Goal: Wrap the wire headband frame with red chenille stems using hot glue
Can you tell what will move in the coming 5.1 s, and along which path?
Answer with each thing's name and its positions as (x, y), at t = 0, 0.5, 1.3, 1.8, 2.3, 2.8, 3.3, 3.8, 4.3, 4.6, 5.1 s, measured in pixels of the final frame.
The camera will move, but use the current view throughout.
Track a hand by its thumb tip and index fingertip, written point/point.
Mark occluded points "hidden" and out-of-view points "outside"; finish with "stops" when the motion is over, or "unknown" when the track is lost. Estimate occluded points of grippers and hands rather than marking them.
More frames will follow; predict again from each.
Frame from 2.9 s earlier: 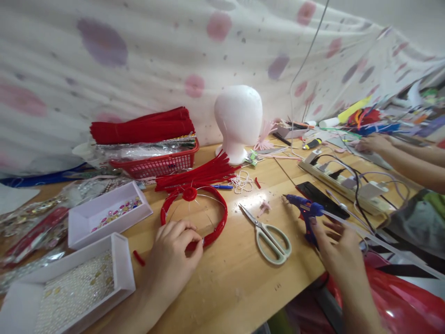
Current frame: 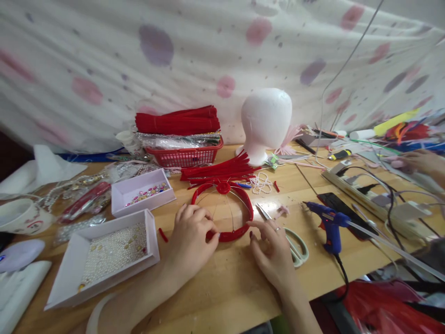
right hand: (255, 236)/(247, 227) (255, 238)/(250, 233) (249, 241)/(246, 244) (236, 250)/(244, 263) (229, 246)/(228, 245) (237, 243)/(234, 244) (258, 237)/(259, 245) (225, 247)/(220, 247) (220, 243)/(213, 251) (221, 244)/(215, 249) (262, 247)/(256, 248)

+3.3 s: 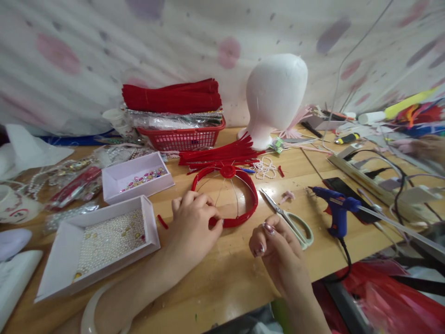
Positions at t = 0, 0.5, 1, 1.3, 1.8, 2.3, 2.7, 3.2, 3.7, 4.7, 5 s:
left hand: (217, 216)/(219, 223) (215, 216)/(219, 224) (216, 216)/(220, 223) (216, 217)/(220, 223) (217, 216)/(219, 223) (216, 216)/(219, 223) (216, 216)/(219, 224) (216, 216)/(219, 224) (217, 217)/(219, 224) (215, 214)/(221, 217) (212, 231)/(219, 222)
right hand: (267, 223)/(266, 232) (230, 233)/(223, 233) (224, 229)/(217, 237) (226, 230)/(218, 235) (270, 232)/(263, 234) (304, 226)/(295, 217) (303, 233)/(299, 216) (344, 224)/(311, 237) (298, 233)/(293, 221) (302, 223)/(293, 251) (267, 235)/(262, 245)

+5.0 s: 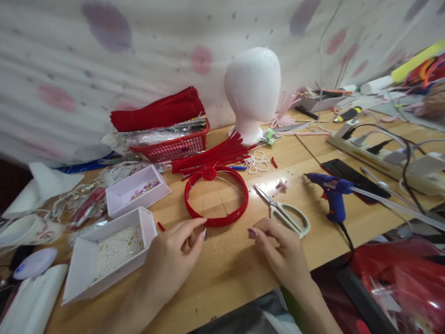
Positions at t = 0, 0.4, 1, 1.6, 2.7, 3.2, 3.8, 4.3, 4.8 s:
single red chenille stem: hidden hidden hidden hidden hidden hidden (209, 148) (205, 149) (244, 109)
left hand: (199, 232)/(207, 222) (209, 235)/(212, 215) (208, 238)/(212, 218) (208, 236)/(213, 219) (192, 161)/(190, 152) unknown
right hand: (252, 229)/(250, 239) (234, 248)/(225, 225) (233, 245)/(224, 224) (244, 242)/(247, 244) unknown

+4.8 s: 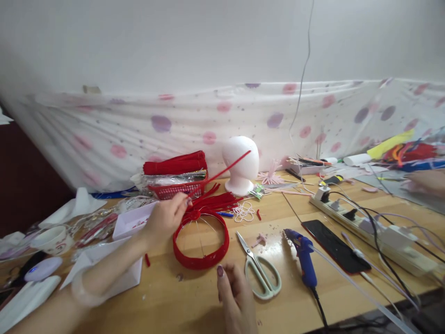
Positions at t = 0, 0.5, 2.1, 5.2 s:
single red chenille stem: (220, 173) (253, 253) (205, 316) (189, 254)
left hand: (185, 199)/(188, 204) (139, 262)/(149, 266) (178, 323)/outside (179, 234)/(182, 232)
right hand: (220, 267)/(216, 275) (253, 239)/(248, 259) (192, 310)/(188, 303) (183, 254)/(181, 241)

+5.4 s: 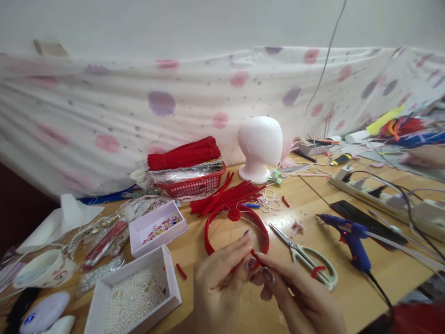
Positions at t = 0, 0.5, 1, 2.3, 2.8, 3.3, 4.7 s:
single red chenille stem: (282, 279) (285, 275) (295, 284) (300, 289) (304, 292) (316, 313) (316, 300)
left hand: (248, 260)/(258, 248) (249, 266)/(259, 247) (256, 269)/(265, 263) (260, 272)/(261, 274) (261, 269)/(261, 272) (265, 287)/(269, 295) (263, 321)/(264, 327)
right hand: (268, 275)/(256, 259) (271, 272)/(256, 255) (278, 278)/(260, 266) (278, 282)/(257, 273) (277, 277)/(261, 273) (284, 292)/(269, 293) (270, 304)/(271, 318)

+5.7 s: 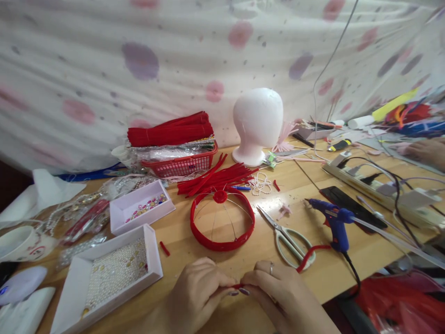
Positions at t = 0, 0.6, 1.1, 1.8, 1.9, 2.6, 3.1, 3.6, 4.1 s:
red-wrapped round wire headband frame: (222, 220) (222, 220) (222, 220) (227, 233) (226, 233) (226, 231) (221, 236) stops
single red chenille stem: (291, 276) (290, 270) (306, 272) (312, 272) (299, 268) (299, 258) (286, 257) (283, 259) (284, 271)
left hand: (233, 288)/(236, 289) (234, 285)/(242, 280) (239, 260)/(238, 253) (218, 217)/(234, 207) (217, 218)/(234, 207) (213, 238)/(210, 207) (204, 243)/(202, 211) (228, 276)/(226, 271) (227, 278)/(228, 273)
right hand: (245, 283)/(239, 289) (247, 280)/(239, 284) (261, 281)/(251, 283) (267, 271)/(266, 279) (257, 270)/(256, 277) (259, 256)/(256, 261) (250, 266)/(249, 272) (251, 267)/(248, 272) (256, 276)/(252, 280)

